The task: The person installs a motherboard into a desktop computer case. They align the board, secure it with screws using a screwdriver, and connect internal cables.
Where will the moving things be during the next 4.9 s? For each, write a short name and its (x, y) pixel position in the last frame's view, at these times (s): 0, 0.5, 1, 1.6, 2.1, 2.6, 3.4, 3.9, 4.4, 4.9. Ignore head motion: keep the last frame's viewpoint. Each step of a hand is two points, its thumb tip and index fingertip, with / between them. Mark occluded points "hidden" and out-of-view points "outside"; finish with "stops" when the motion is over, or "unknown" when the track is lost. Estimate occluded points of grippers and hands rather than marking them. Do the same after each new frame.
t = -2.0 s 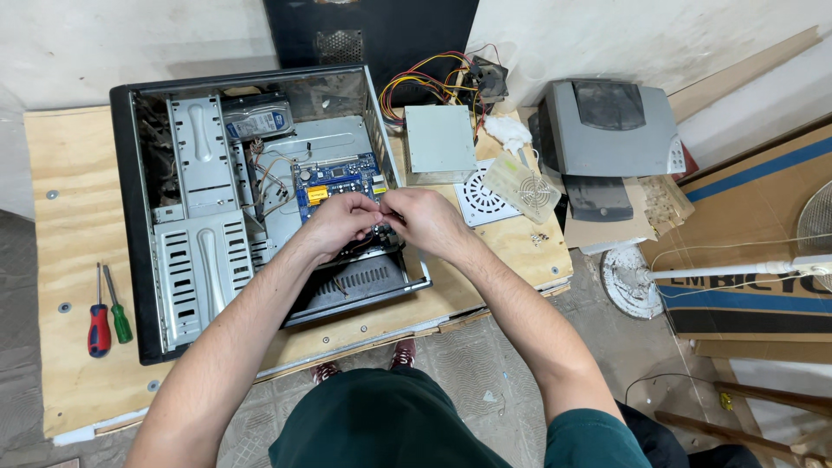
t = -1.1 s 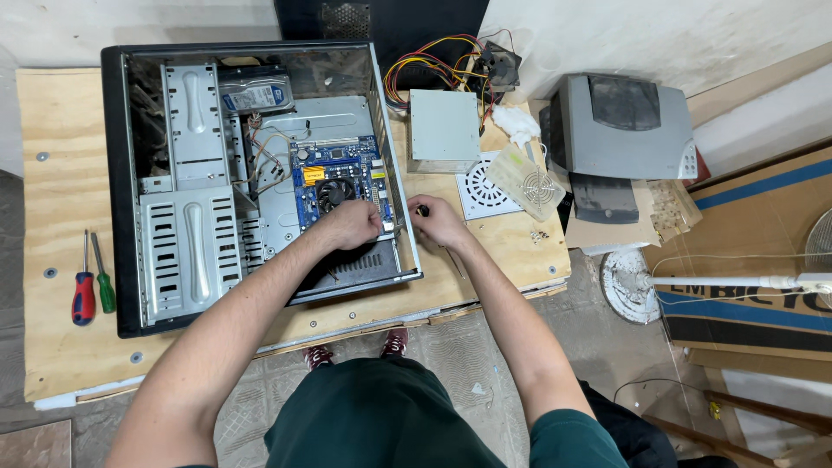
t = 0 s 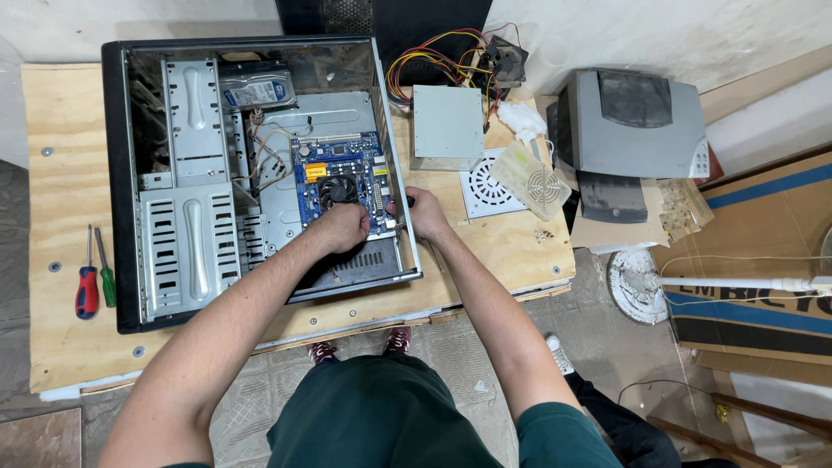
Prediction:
black and yellow screwdriver: (411, 204) (411, 205) (423, 213) (421, 216) (423, 217) (425, 216) (425, 216) (425, 217) (438, 206) (406, 185)
left hand: (365, 234)/(364, 236) (372, 234)/(370, 236) (370, 228)/(370, 230) (372, 230)/(369, 237) (372, 234)/(369, 238) (371, 234)/(368, 235) (369, 237)/(364, 238) (369, 238)/(365, 242) (369, 237)/(368, 240) (374, 197)/(377, 192)
right hand: (378, 208)/(386, 198) (384, 208)/(389, 199) (408, 215)/(407, 207) (403, 217)/(405, 209) (405, 217)/(407, 210) (406, 216)/(408, 209) (406, 217)/(408, 210) (407, 218)/(408, 211) (420, 208)/(418, 202) (398, 171)/(404, 148)

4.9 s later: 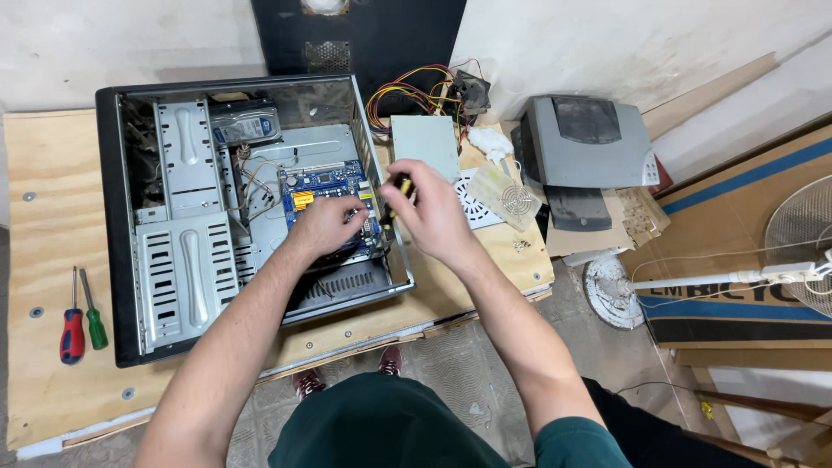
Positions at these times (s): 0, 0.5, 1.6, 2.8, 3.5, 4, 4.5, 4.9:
black and yellow screwdriver: (398, 198) (374, 220) (367, 223) (366, 227) stops
left hand: (363, 216)/(366, 212) (378, 242)/(369, 237) (375, 242)/(364, 239) (374, 241)/(363, 239) (377, 234)/(361, 239) (376, 240)/(361, 239) (383, 250)/(365, 243) (390, 253)/(365, 246)
right hand: (390, 185)/(394, 165) (365, 220)/(367, 207) (363, 224)/(366, 217) (365, 224)/(369, 218) (366, 223)/(369, 216) (368, 226)/(369, 216) (379, 236)/(373, 225) (375, 239)/(377, 227)

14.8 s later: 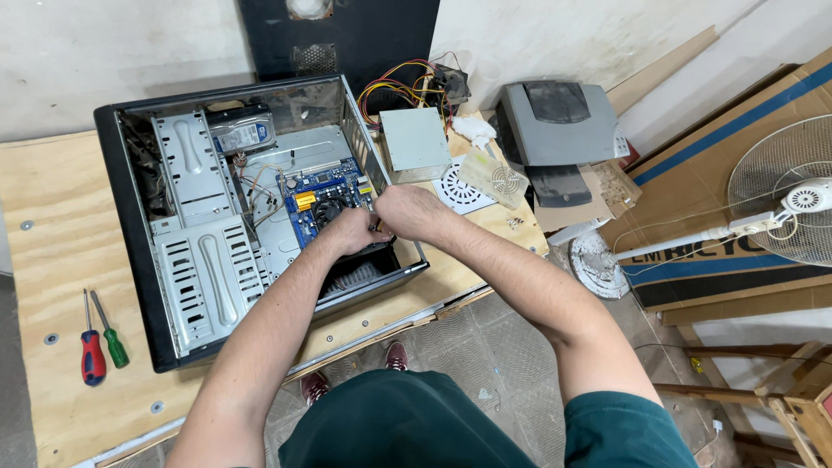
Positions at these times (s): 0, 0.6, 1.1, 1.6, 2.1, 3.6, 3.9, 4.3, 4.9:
black and yellow screwdriver: (377, 222) (375, 224) (373, 222) (377, 216) (420, 173) (341, 166) (337, 143) (334, 134) (330, 136)
left hand: (392, 242)/(382, 236) (391, 240)/(378, 235) (387, 240)/(381, 230) (345, 200)/(348, 204) (313, 176)/(311, 169) (284, 167)/(282, 162) (295, 167)/(295, 163) (278, 186)/(281, 185) (280, 194)/(282, 194)
right hand: (385, 228)/(393, 219) (378, 232)/(390, 219) (386, 226)/(390, 220) (385, 226)/(391, 220) (411, 186)/(416, 175) (342, 174)/(346, 163) (337, 152)/(342, 143) (334, 141)/(337, 133) (332, 143)/(334, 136)

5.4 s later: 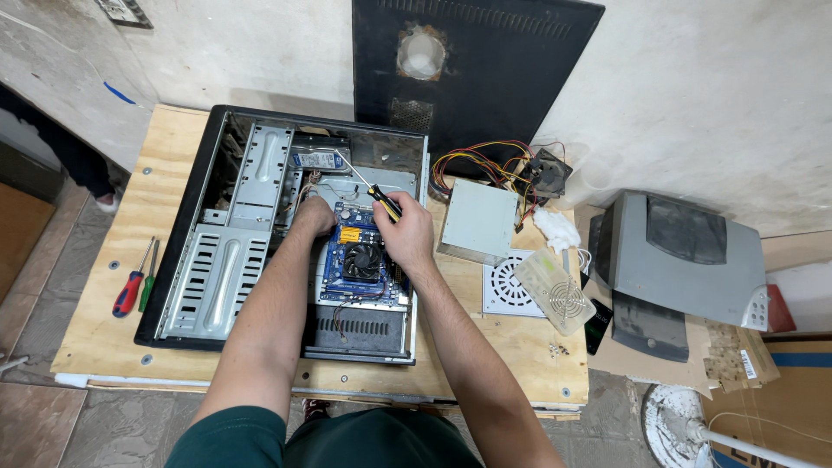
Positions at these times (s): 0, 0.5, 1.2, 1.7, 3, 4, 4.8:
black and yellow screwdriver: (378, 195) (377, 197) (378, 198) (369, 188) (343, 192) (339, 195) (336, 195)
left hand: (333, 218)/(329, 220) (337, 218)/(328, 217) (330, 217)/(328, 215) (321, 193)/(327, 188) (336, 192)/(339, 186) (332, 187)/(337, 179) (326, 188)/(336, 184)
right hand: (376, 203)/(383, 196) (375, 205)/(383, 198) (376, 206)/(383, 199) (368, 192)/(377, 174) (336, 195)/(343, 191) (333, 201)/(342, 195) (330, 199)/(326, 177)

